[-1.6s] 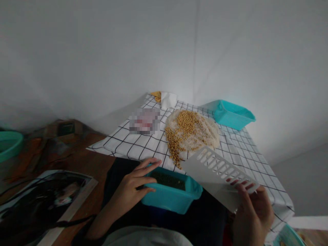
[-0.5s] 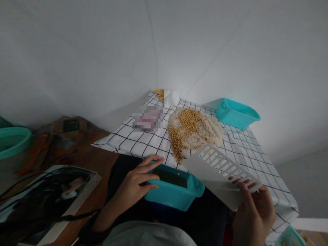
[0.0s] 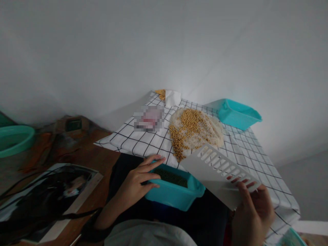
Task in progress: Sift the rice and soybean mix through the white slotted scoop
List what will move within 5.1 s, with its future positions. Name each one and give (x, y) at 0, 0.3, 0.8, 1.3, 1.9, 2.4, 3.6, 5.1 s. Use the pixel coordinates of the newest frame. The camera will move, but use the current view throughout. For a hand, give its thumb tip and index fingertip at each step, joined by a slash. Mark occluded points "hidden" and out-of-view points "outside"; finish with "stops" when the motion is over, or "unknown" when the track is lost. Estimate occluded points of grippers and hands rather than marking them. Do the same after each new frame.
white slotted scoop: (220, 175) (223, 172) (219, 160) (211, 160) (209, 162) (213, 163) (217, 158) (220, 170)
right hand: (239, 182)/(246, 188) (240, 179)/(249, 187) (237, 168)/(244, 174) (230, 167)/(236, 174) (228, 168)/(234, 174) (231, 171)/(239, 177) (234, 165)/(242, 171) (236, 175)/(244, 181)

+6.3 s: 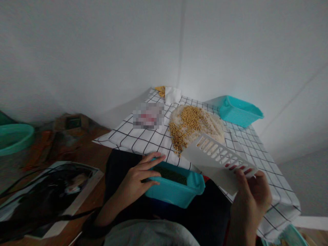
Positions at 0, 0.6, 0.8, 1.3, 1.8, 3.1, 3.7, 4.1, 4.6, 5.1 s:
white slotted scoop: (218, 162) (219, 164) (220, 165) (217, 162) (216, 159) (213, 160) (213, 160) (211, 161) (216, 152) (204, 146)
right hand: (237, 169)/(245, 175) (237, 171)/(246, 179) (238, 170)/(246, 178) (236, 169)/(243, 177) (235, 168)/(242, 175) (233, 167)/(239, 173) (231, 167)/(237, 171) (230, 167)/(236, 174) (234, 159)/(240, 165) (223, 151)/(227, 156)

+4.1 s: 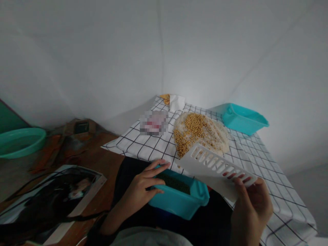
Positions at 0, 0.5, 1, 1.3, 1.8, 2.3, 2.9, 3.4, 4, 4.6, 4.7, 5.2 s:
white slotted scoop: (216, 170) (222, 161) (209, 155) (213, 159) (224, 170) (219, 167) (195, 155) (195, 153) (216, 164) (217, 154) (215, 155) (207, 166)
teal bin of green beans: (177, 193) (177, 194) (177, 194) (178, 193) (177, 193) (177, 192) (176, 193) (170, 190) (183, 198) (182, 196) stops
left hand: (160, 186)/(165, 189) (161, 187)/(164, 190) (161, 186)/(165, 190) (162, 186)/(165, 190) (161, 185)/(165, 189) (161, 184)/(165, 189) (160, 185)/(165, 191) (153, 182)/(156, 184) (163, 188)/(167, 192) stops
right hand: (236, 178)/(243, 184) (240, 169)/(247, 176) (229, 161)/(233, 166) (233, 165)/(238, 171) (244, 177)/(251, 186) (239, 177)/(245, 184) (213, 161)/(217, 165) (211, 159)/(215, 163) (236, 171)/(241, 177) (235, 161)/(239, 167) (235, 163)/(239, 168) (228, 170)/(233, 176)

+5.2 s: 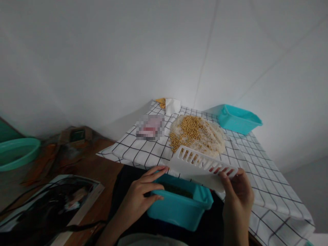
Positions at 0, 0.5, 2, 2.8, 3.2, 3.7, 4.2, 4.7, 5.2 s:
white slotted scoop: (202, 168) (213, 169) (231, 169) (227, 168) (224, 166) (216, 170) (224, 168) (221, 161) (220, 165)
right hand: (222, 171)/(227, 177) (231, 174)/(237, 179) (251, 179)/(259, 187) (248, 177)/(254, 184) (245, 176)/(250, 182) (236, 176)/(240, 182) (248, 177)/(252, 182) (241, 169)/(244, 173) (241, 174)/(247, 179)

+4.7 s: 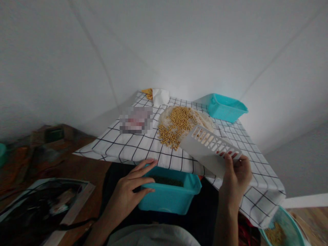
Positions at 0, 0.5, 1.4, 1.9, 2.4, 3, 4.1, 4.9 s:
white slotted scoop: (209, 150) (208, 153) (197, 157) (215, 152) (205, 144) (196, 146) (191, 148) (191, 147)
right hand: (228, 155)/(231, 159) (228, 160)/(233, 164) (217, 160)/(222, 164) (232, 158)/(237, 163) (222, 150)/(226, 155) (214, 151)/(219, 156) (210, 152)/(215, 157) (209, 151)/(214, 156)

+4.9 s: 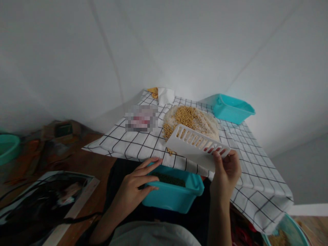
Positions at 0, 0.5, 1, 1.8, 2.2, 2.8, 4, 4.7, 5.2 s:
white slotted scoop: (197, 147) (195, 147) (194, 149) (195, 152) (195, 154) (212, 148) (191, 140) (190, 146) (192, 149)
right hand: (216, 152)/(220, 157) (214, 152)/(219, 156) (212, 152)/(218, 158) (214, 156)/(219, 161) (214, 157)/(218, 162) (233, 154)/(237, 160) (209, 142)/(212, 145) (210, 148)/(214, 152) (212, 151)/(215, 156)

